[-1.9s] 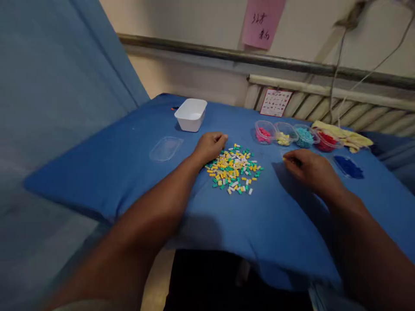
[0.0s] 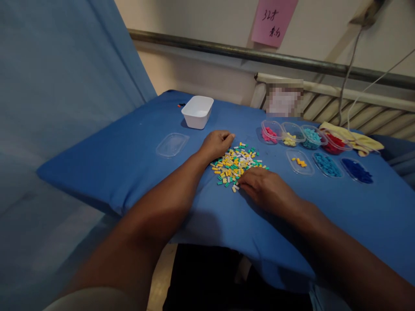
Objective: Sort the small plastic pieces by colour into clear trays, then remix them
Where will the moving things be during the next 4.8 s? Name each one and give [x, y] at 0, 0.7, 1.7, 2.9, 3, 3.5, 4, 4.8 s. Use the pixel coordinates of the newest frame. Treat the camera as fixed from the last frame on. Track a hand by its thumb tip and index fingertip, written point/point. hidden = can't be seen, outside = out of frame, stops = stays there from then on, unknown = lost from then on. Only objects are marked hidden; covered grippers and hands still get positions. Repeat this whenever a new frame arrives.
small yellow plastic piece: [239, 182] [294, 159] hidden hidden hidden hidden hidden hidden
right hand: [242, 185]/[240, 189] [300, 158]/[297, 150] [250, 178]/[245, 180] [295, 157]/[296, 154] [299, 157]/[300, 154] [267, 166]/[261, 163] [259, 170]/[253, 168] [261, 169]/[256, 167]

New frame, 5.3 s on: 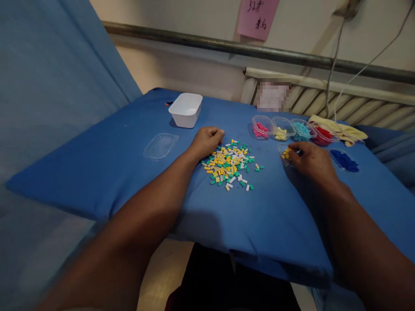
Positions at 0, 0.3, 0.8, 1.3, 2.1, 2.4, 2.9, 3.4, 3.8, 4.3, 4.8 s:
pinch of small yellow plastic pieces: hidden hidden hidden hidden [250, 182] [252, 181] [254, 181] [250, 179] [254, 180] [253, 181] [289, 152]
right hand: [290, 152]/[289, 147] [264, 156]/[258, 148] [244, 191]/[234, 170] [262, 176]/[255, 175] [252, 186]/[246, 183] [253, 183]/[248, 182] [259, 182]/[255, 184] [253, 184]/[246, 183] [255, 184]/[251, 186] [254, 184]/[251, 187] [291, 151]/[289, 148]

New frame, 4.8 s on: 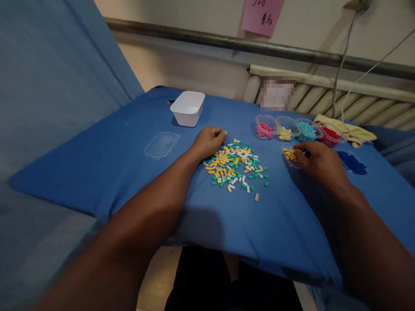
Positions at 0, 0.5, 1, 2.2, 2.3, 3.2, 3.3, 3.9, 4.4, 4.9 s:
right hand: [295, 152]/[293, 148] [301, 151]/[297, 146] [256, 174]/[247, 169] [253, 171]/[242, 171] [243, 173]/[235, 173] [243, 174]/[236, 175] [248, 166]/[242, 166] [246, 171]/[239, 174] [233, 175]/[226, 178] [230, 173]/[228, 177]

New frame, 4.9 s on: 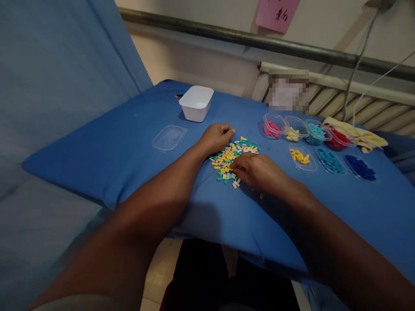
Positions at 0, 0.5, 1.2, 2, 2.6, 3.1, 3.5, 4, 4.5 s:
pile of mixed yellow, green and white plastic pieces: [230, 160] [230, 160] [230, 160] [234, 163] [240, 163] stops
pinch of small yellow plastic pieces: [232, 167] [315, 138] [306, 150] hidden hidden hidden hidden hidden hidden
left hand: [236, 132]/[232, 140] [235, 130]/[230, 139] [234, 129]/[229, 137] [244, 146]/[248, 141] [245, 153]/[246, 142] [249, 151]/[246, 140] [235, 132]/[232, 128] [236, 134]/[234, 132] [238, 146]/[236, 139]
right hand: [236, 169]/[233, 173] [315, 142]/[313, 139] [310, 149]/[305, 143] [249, 173]/[240, 163] [265, 163]/[255, 164] [253, 181]/[245, 179] [223, 219]/[213, 190] [241, 214]/[230, 197] [251, 190]/[248, 190]

